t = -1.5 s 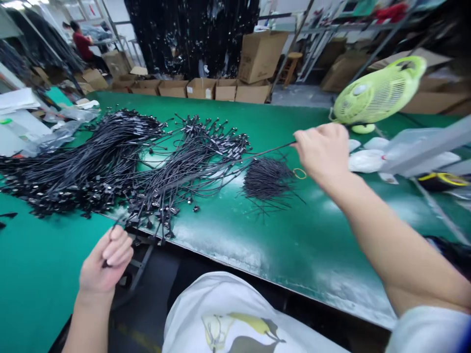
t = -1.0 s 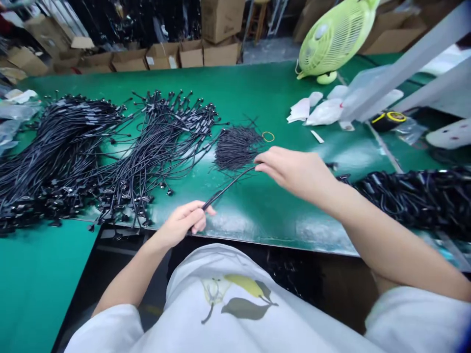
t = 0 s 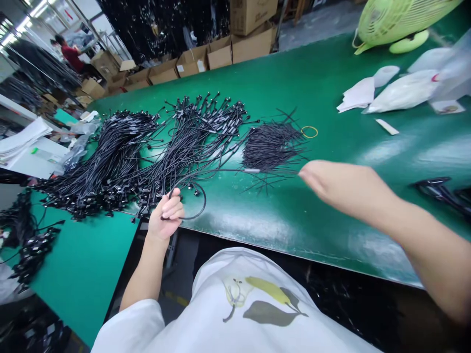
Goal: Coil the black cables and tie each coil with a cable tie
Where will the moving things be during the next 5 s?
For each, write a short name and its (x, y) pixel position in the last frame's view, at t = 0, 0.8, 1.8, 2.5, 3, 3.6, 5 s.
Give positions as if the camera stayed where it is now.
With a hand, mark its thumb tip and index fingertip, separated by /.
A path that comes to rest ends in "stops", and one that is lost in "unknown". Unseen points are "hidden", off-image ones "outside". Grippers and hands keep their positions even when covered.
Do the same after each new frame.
black cable: (202, 182) (234, 195) (252, 224) (269, 214) (254, 223) (251, 192) (246, 213)
left hand: (174, 192)/(181, 193) (225, 194)/(233, 207) (257, 224)/(261, 240) (268, 220)/(269, 231) (259, 218)/(255, 229) (250, 198)/(250, 208) (257, 204)/(254, 212)
right hand: (296, 182)/(304, 191) (249, 184)/(248, 195) (250, 184)/(244, 194) (274, 178)/(264, 192) (262, 220)/(266, 222) (317, 161)/(320, 162) (256, 208)/(256, 208)

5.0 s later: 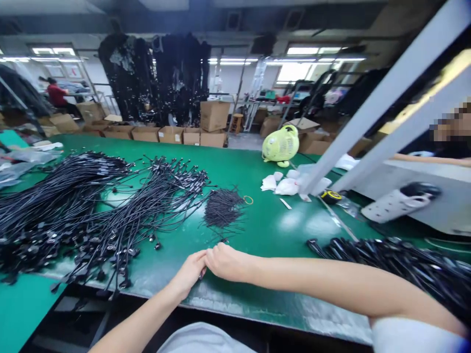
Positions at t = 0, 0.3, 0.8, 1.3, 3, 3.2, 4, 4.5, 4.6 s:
black cable: (205, 267) (206, 244) (208, 266) (206, 270) (388, 265) hidden hidden hidden hidden
black cable: hidden hidden hidden hidden hidden (129, 198) (163, 227) (186, 233) (175, 225)
black twist tie: (205, 260) (206, 241) (209, 260) (207, 268) (388, 265) hidden hidden hidden hidden
left hand: (214, 256)/(211, 265) (207, 242)/(212, 243) (209, 256)/(219, 263) (206, 260)/(220, 263) unknown
right hand: (213, 260)/(213, 262) (209, 242)/(210, 253) (211, 263)/(215, 276) (207, 271)/(212, 283) (374, 261)/(379, 259) (311, 235)/(306, 228) (217, 234)/(219, 234) (232, 235)/(232, 234) (234, 242)/(230, 242)

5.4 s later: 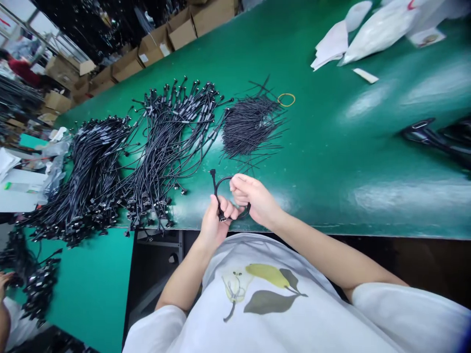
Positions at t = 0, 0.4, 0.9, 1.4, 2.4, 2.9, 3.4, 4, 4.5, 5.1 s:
black cable: (227, 196) (230, 205) (243, 214) (255, 217) (211, 191) (209, 188) (214, 188) (214, 191) (256, 204) (262, 192)
left hand: (214, 193)/(224, 212) (236, 210)/(239, 215) (242, 206)/(254, 221) (259, 221)/(258, 229) (209, 185)/(217, 192) (208, 184)/(215, 191) (213, 183)/(220, 190) (217, 190)/(225, 197) (255, 203)/(263, 210) (266, 195)/(271, 200)
right hand: (233, 177)/(236, 189) (225, 186)/(223, 193) (236, 172)/(235, 184) (255, 169)/(242, 191) (221, 210)/(217, 198) (224, 209)/(219, 204) (223, 207)/(221, 204) (238, 190)/(235, 182) (260, 162)/(250, 172) (258, 162)/(256, 174)

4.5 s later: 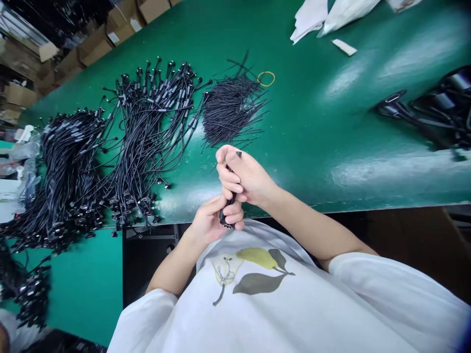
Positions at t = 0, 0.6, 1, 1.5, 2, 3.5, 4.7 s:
black cable: (230, 194) (238, 181) (233, 184) (226, 197) (203, 176) (201, 185) (207, 204)
black twist tie: hidden hidden hidden hidden (238, 107) (202, 184) (208, 205)
left hand: (230, 193)/(240, 199) (241, 183)/(248, 187) (232, 186)/(228, 200) (229, 198)/(228, 208) (198, 178)/(207, 185) (197, 186)/(205, 177) (210, 207)/(223, 194)
right hand: (227, 151)/(222, 161) (231, 150)/(232, 162) (232, 189)/(218, 185) (232, 197)/(235, 198) (241, 108)/(240, 110) (204, 187)/(210, 189) (206, 204)/(217, 214)

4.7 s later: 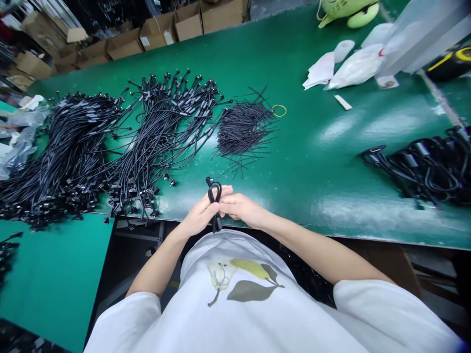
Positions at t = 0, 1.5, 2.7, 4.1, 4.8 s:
black cable: (215, 203) (232, 185) (234, 189) hidden hidden
black twist tie: (216, 204) (237, 185) (235, 190) hidden hidden
left hand: (222, 204)/(232, 197) (242, 187)/(235, 170) (234, 193)/(235, 181) unknown
right hand: (214, 202)/(220, 214) (235, 190)/(234, 183) (232, 195)/(235, 190) (245, 169)/(236, 147) (148, 130)/(149, 134)

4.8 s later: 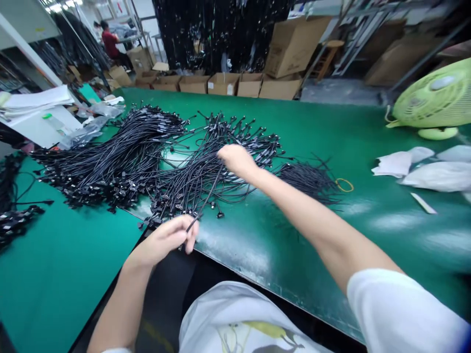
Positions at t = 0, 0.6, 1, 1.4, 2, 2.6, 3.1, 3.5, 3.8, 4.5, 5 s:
black cable: (210, 192) (240, 223) (261, 221) (297, 247) (305, 254) (293, 244) (297, 246) (307, 270) (313, 268) (337, 302) (301, 260)
left hand: (191, 228)/(193, 238) (210, 235)/(216, 229) (222, 220)/(234, 230) (299, 253)/(297, 253) (290, 248)/(292, 271) (268, 233)/(277, 244) (280, 234)/(279, 256) (310, 292)/(302, 296) (311, 296)/(305, 282) (340, 307)/(336, 329) (294, 254)/(302, 275)
right hand: (222, 159)/(219, 162) (280, 239)/(280, 243) (330, 231)/(316, 230) (307, 285)/(313, 296) (330, 243)/(319, 253) (332, 251)/(311, 250) (334, 245)/(315, 250) (336, 255)/(305, 250) (351, 258)/(304, 251) (351, 237)/(319, 265) (325, 243)/(304, 240)

